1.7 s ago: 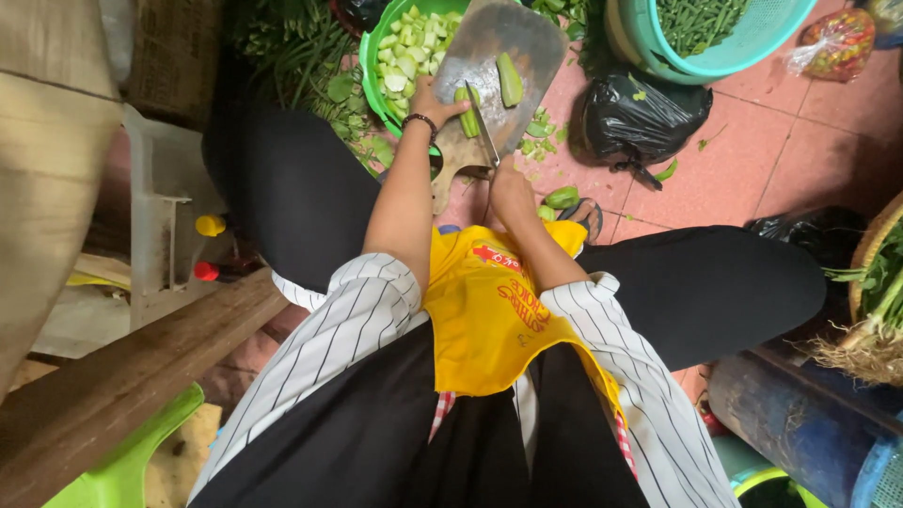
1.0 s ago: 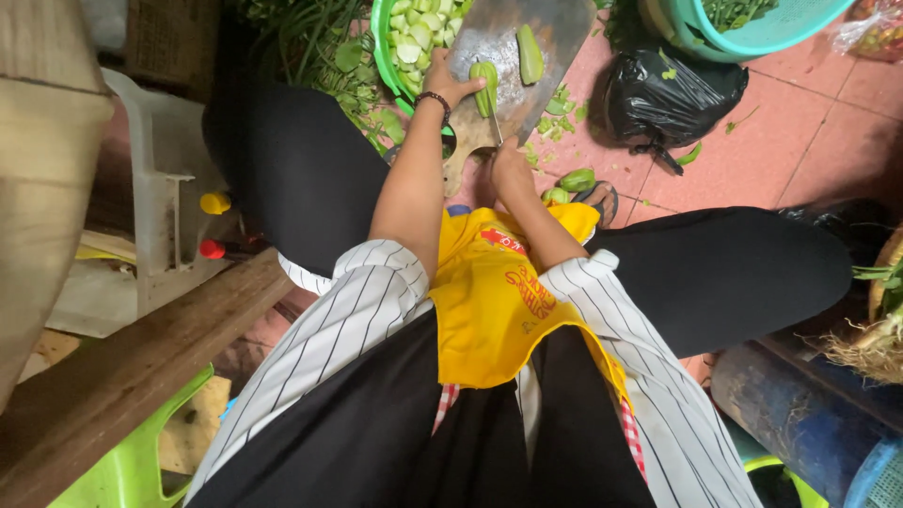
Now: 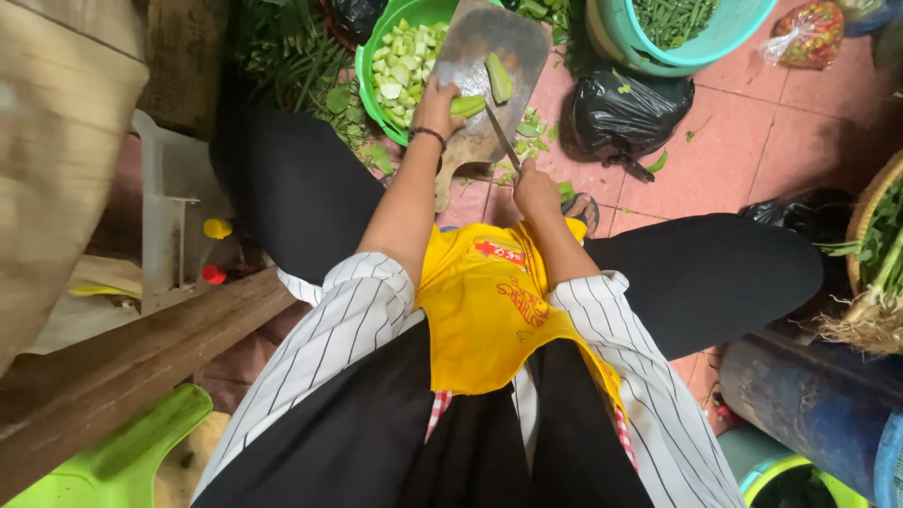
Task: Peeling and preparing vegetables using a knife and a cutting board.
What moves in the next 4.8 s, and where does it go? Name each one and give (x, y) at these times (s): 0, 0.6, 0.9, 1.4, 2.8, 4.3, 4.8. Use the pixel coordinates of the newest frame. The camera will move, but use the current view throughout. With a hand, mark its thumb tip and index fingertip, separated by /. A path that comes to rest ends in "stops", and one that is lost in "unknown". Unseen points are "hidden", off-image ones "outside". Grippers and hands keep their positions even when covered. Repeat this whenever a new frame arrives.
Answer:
kitchen knife: (504, 138) (497, 140) (500, 139) (497, 140) (486, 143) (513, 172) (517, 173)
left hand: (460, 125)/(457, 96) (462, 126)/(472, 103) (462, 122)/(471, 102) (470, 121)/(475, 102) (467, 129)/(463, 115) (493, 81)/(497, 42) (498, 108)/(507, 73)
right hand: (518, 175)/(528, 174) (511, 176)/(517, 171) (510, 171)/(520, 166) (514, 174)/(518, 168) (509, 176)/(512, 176) (533, 204)/(533, 209) (528, 214)/(535, 215)

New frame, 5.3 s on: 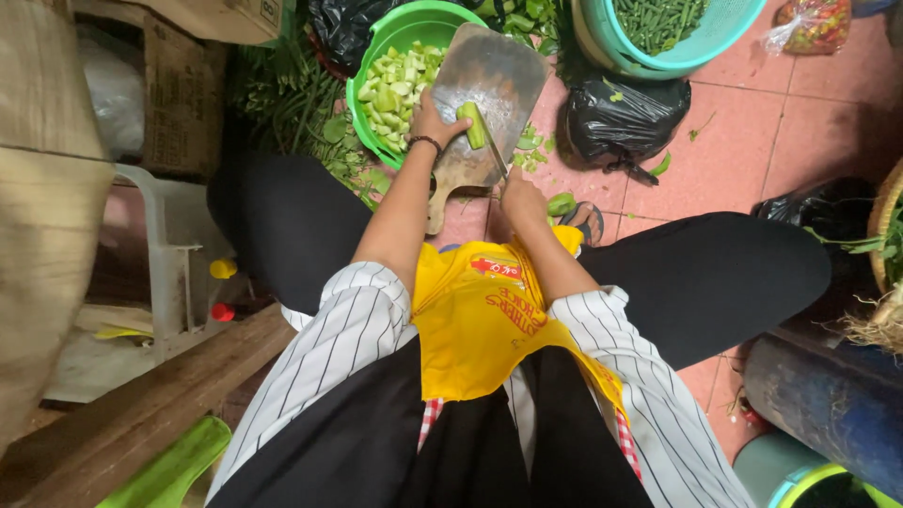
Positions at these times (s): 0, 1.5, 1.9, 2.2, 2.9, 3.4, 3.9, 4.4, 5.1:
kitchen knife: (494, 148) (492, 154) (524, 132) (515, 147) (507, 152) (507, 153) (503, 155) (501, 142) (501, 151)
cut chayote piece: (473, 126) (479, 130) (476, 130) (474, 118) (484, 125) (485, 130) (487, 125) stops
left hand: (469, 123)/(427, 87) (475, 130)/(435, 98) (469, 124)/(489, 112) (467, 133)/(465, 108) (478, 137)/(485, 119) (477, 144)/(478, 123) (474, 140)/(481, 118) (477, 139)/(476, 120) (476, 140)/(474, 123)
right hand: (500, 186)/(514, 179) (503, 188)/(509, 173) (529, 173)/(539, 172) (523, 184)/(535, 186) (521, 186)/(529, 188) (518, 186)/(528, 189) (523, 189)/(527, 181) (516, 178)/(526, 178) (521, 186)/(523, 186)

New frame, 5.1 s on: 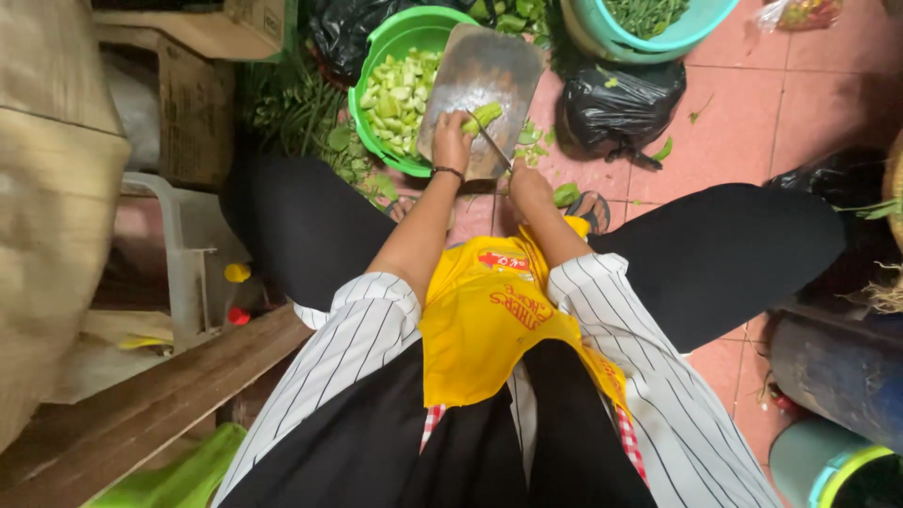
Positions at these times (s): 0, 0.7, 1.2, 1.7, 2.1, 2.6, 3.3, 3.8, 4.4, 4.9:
kitchen knife: (494, 144) (489, 156) (496, 152) (510, 199) (590, 159) (617, 150) (673, 106) (587, 122) (617, 113) (640, 100)
whole green chayote: hidden hidden hidden hidden (534, 225) (543, 193) (556, 147) (569, 128) (592, 182) (552, 91)
left hand: (471, 137)/(466, 120) (470, 144)/(461, 130) (466, 139)/(460, 120) (442, 117)/(444, 111) (457, 109)/(462, 93) (541, 244)/(553, 244) (561, 169)/(560, 130) (585, 141)/(575, 116) (603, 204)/(611, 177) (526, 67)/(574, 75)
right hand: (516, 176)/(518, 176) (510, 185)/(517, 183) (513, 185)/(525, 182) (540, 233)/(541, 228) (598, 185)/(604, 185) (614, 198)/(628, 200) (657, 161)/(641, 139) (600, 168)/(609, 134) (622, 145)/(624, 116) (638, 153)/(635, 135)

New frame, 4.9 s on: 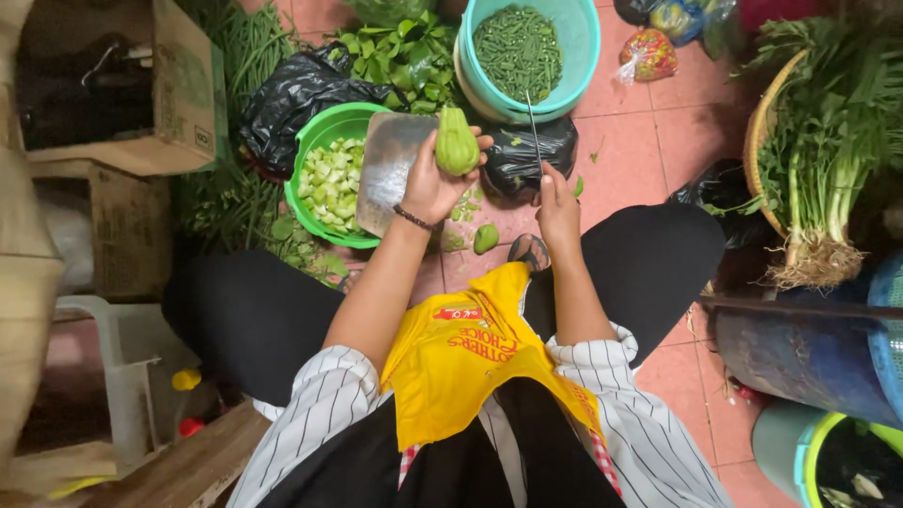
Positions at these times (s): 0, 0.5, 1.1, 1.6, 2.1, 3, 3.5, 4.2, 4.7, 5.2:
kitchen knife: (536, 138) (471, 180) (468, 171) (532, 142) (490, 164) (475, 151) (485, 173) (563, 119) (483, 149) (482, 143)
whole green chayote: (456, 144) (473, 166) (474, 168) (470, 153) (473, 144) (472, 151) (470, 150) (475, 151) (463, 142) (467, 145)
left hand: (432, 129)/(475, 128) (460, 145)/(487, 131) (461, 154)/(487, 133) (453, 139)/(470, 120) (483, 163)/(454, 143) (481, 171)/(458, 155) (480, 169)/(454, 152) (481, 165)/(458, 137) (474, 152)/(448, 133) (490, 162)/(451, 134)
right hand: (547, 181)/(541, 167) (487, 204)/(485, 172) (483, 198)/(481, 169) (539, 164)/(547, 163) (499, 185)/(502, 150) (491, 185)/(489, 153) (492, 187)/(493, 151) (561, 166)/(553, 149) (500, 189)/(505, 153) (501, 184)/(505, 151)

